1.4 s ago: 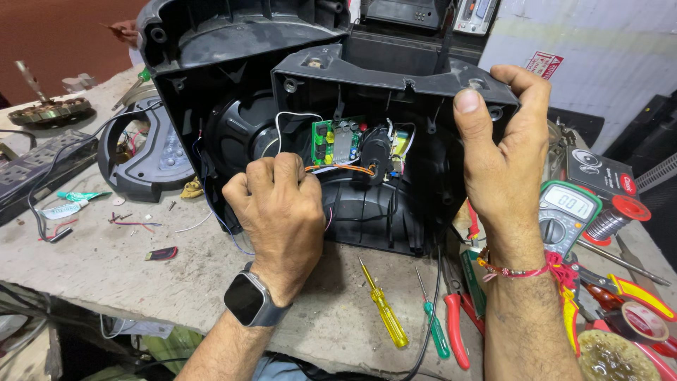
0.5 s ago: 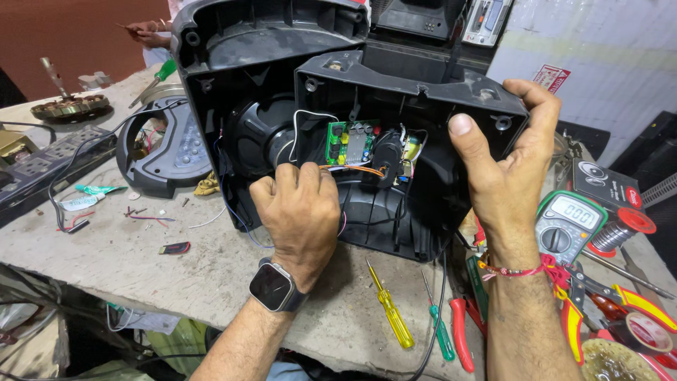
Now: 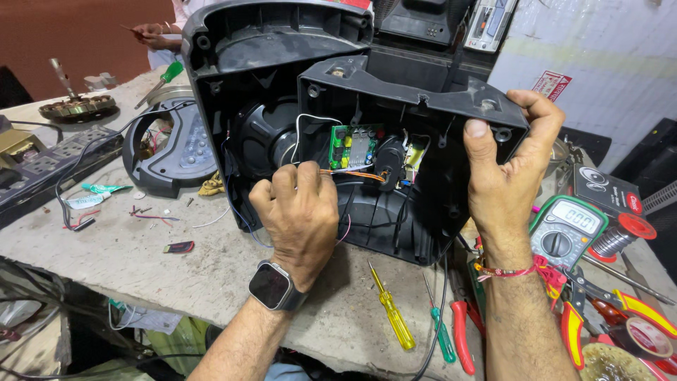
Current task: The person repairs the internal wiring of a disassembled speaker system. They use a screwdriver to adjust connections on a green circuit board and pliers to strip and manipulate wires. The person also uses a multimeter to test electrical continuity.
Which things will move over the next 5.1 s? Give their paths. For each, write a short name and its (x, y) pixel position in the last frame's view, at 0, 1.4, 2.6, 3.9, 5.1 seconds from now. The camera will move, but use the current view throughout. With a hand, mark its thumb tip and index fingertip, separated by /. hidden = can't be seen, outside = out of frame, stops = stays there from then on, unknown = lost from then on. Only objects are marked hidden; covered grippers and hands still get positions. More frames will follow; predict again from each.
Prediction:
black speaker housing half with green circuit board: (397, 157) (383, 158) (368, 165) (356, 150) (356, 150)
orange wire: (355, 174) (350, 179) (289, 184) (244, 225) (280, 212)
left hand: (320, 185)/(320, 177) (317, 177)/(309, 184) (272, 205)/(243, 175) (221, 313)/(220, 294) (222, 207)/(233, 194)
right hand: (471, 120)/(513, 101) (452, 131)/(492, 113) (413, 142)/(461, 115) (241, 272)/(247, 249) (291, 237)/(298, 238)

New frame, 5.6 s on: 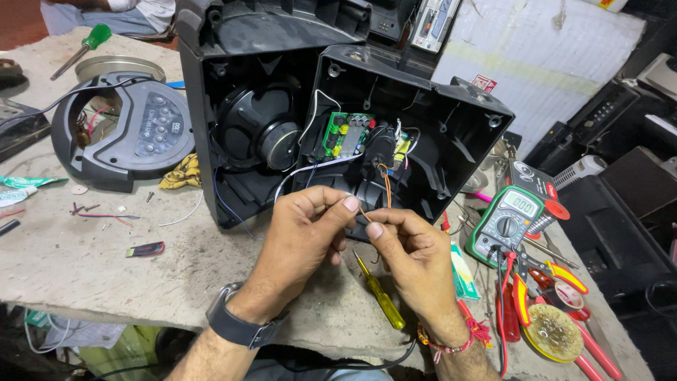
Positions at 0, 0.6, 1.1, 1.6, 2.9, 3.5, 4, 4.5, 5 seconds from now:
black speaker housing half with green circuit board: (402, 142) (402, 142) (402, 142) (402, 142) (364, 131) (366, 127) stops
orange wire: (388, 199) (386, 203) (375, 204) (381, 201) (349, 147) (362, 150) (364, 149) (362, 150) (374, 154)
left hand: (353, 202)/(358, 209) (343, 221)/(342, 231) (328, 238)/(329, 246) (301, 153)/(294, 133) (259, 125)/(254, 61) (271, 122)/(260, 55) (274, 122)/(264, 54) (272, 122)/(261, 52) (286, 122)/(276, 51)
right hand: (375, 230)/(370, 219) (364, 239)/(357, 230) (350, 248)/(351, 239) (347, 239)/(350, 228) (287, 136)/(294, 140) (299, 136)/(303, 139) (297, 136)/(306, 143) (294, 136)/(304, 145) (304, 137)/(314, 149)

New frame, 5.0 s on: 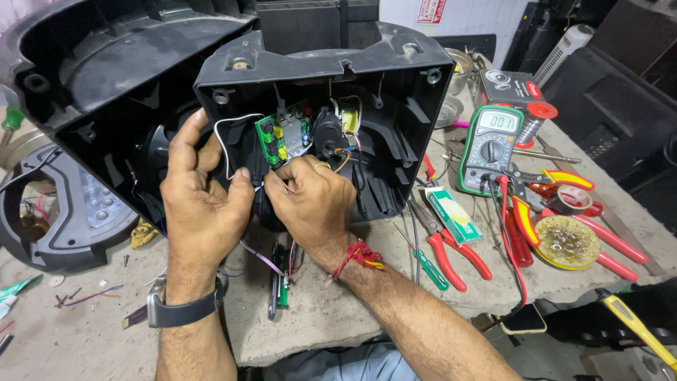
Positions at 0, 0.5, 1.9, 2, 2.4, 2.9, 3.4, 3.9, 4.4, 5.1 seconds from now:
black speaker housing half with green circuit board: (326, 125) (341, 122) (339, 125) (338, 125) (338, 125) (337, 122) (340, 120) (342, 122) (347, 115) (346, 115)
left hand: (244, 169)/(203, 107) (259, 165)/(219, 106) (253, 172)/(212, 111) (252, 172)/(211, 112) (250, 172)/(210, 111) (252, 170)/(208, 110) (255, 168)/(211, 107) (252, 172)/(204, 106) (262, 162)/(209, 100) (259, 164)/(208, 103)
right hand: (269, 173)/(283, 181) (286, 168)/(303, 177) (281, 175)/(295, 181) (281, 176)/(295, 181) (279, 173)/(293, 182) (279, 171)/(295, 179) (284, 171)/(293, 173) (279, 174)/(287, 178) (286, 168)/(300, 174) (285, 168)/(299, 177)

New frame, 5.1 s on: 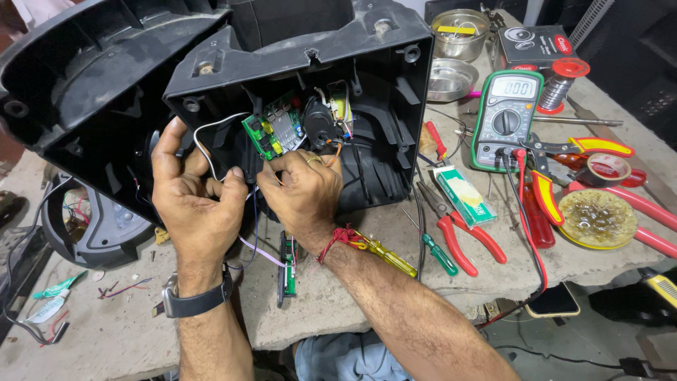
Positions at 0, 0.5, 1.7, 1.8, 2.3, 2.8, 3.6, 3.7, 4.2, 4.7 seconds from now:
black speaker housing half with green circuit board: (309, 114) (311, 115) (309, 112) (311, 108) (324, 97) (319, 94) (315, 97) stops
red-handled needle-nose pliers: (451, 222) (451, 222) (451, 222) (451, 222) (453, 211) (537, 174) (336, 185) (333, 183) (309, 181) (300, 184)
orange wire: (335, 156) (337, 156) (310, 184) (310, 184) (310, 184) (310, 184) (310, 184) (310, 184) (324, 170) (321, 168)
left hand: (234, 167)/(180, 118) (235, 169)/(174, 118) (232, 171)/(173, 112) (234, 169)/(174, 114) (271, 162)/(198, 102) (266, 165)/(195, 98) (272, 166)/(184, 95) (274, 165)/(187, 92) (270, 166)/(181, 93) (268, 168)/(179, 97)
right hand: (262, 167)/(275, 175) (265, 167)/(277, 175) (400, 259)/(419, 223) (442, 253)/(467, 219) (467, 241)/(485, 204) (530, 195)/(524, 156) (351, 233)/(332, 214) (356, 227)/(346, 215) (324, 222)/(321, 209) (308, 217)/(320, 208)

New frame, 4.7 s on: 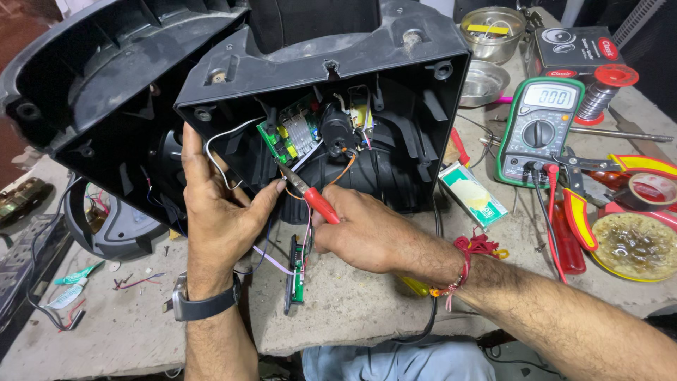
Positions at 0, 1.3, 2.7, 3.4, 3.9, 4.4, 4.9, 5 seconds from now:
black speaker housing half with green circuit board: (330, 114) (331, 118) (327, 127) (316, 135) (297, 150) stops
red-handled needle-nose pliers: (314, 199) (312, 209) (340, 248) (293, 245) (256, 258) (228, 256) (231, 255) (235, 249)
orange wire: (336, 180) (335, 184) (332, 199) (321, 202) (300, 213) (301, 195) (297, 204) (294, 209)
left hand: (281, 186)/(195, 115) (278, 189)/(198, 121) (271, 191)/(192, 120) (255, 198)/(158, 126) (271, 219)/(121, 141) (256, 216)/(115, 142) (248, 215)/(110, 145) (245, 211)/(109, 138)
right hand: (319, 239)/(332, 229) (305, 245)/(319, 224) (361, 305)/(340, 258) (330, 285)/(333, 249) (319, 283)/(328, 248) (299, 272)/(293, 233) (272, 269)/(297, 243) (269, 265)/(301, 247)

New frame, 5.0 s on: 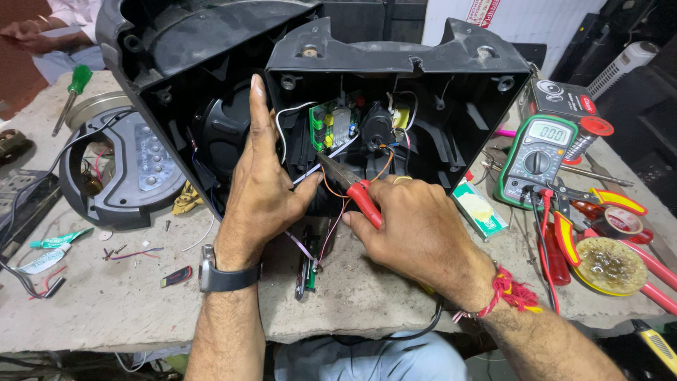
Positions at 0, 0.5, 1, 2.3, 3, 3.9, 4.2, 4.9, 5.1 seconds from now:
black speaker housing half with green circuit board: (389, 123) (386, 118) (388, 119) (413, 117) (414, 116) (428, 123) stops
red-handled needle-nose pliers: (358, 189) (366, 196) (376, 199) (425, 208) (430, 210) (410, 227) (409, 233) (415, 235) (418, 231)
orange wire: (379, 175) (372, 183) (378, 181) (439, 184) (439, 184) (439, 184) (421, 204) stops
left hand: (322, 174)/(248, 77) (311, 164)/(264, 75) (316, 171)/(263, 78) (358, 137)/(321, 80) (352, 130)/(312, 77) (366, 162)/(352, 147) (371, 200)/(357, 204) (373, 192)/(359, 194) (377, 189)/(361, 189)
right hand: (348, 223)/(375, 211) (361, 224)/(389, 225) (374, 233)/(390, 227) (422, 232)/(430, 218) (427, 236)/(435, 218) (411, 262)/(412, 237) (417, 264)/(412, 239) (433, 262)/(423, 244) (434, 261)/(429, 246)

